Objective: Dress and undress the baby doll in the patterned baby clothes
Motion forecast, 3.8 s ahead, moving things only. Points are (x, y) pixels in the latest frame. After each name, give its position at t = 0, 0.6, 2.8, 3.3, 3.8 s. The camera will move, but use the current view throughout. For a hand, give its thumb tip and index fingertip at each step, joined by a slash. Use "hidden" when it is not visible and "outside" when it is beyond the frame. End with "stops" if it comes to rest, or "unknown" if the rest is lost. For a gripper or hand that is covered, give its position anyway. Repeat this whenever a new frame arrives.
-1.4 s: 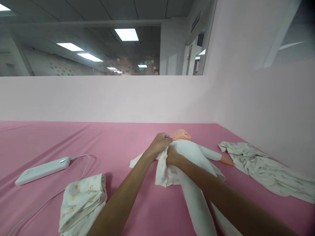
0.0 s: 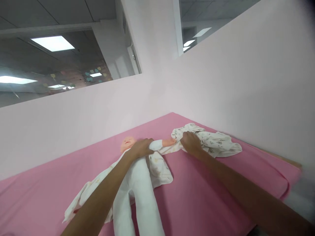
baby doll with white body: (132, 168) (128, 177) (131, 174) stops
left hand: (152, 152)/(154, 148) (147, 154)/(146, 151) (161, 154)/(162, 151) (161, 156)/(158, 154) (153, 153)/(152, 152)
right hand: (184, 140)/(183, 141) (190, 133)/(191, 134) (166, 141)/(167, 145) (168, 142)/(169, 146) (152, 160)/(153, 161)

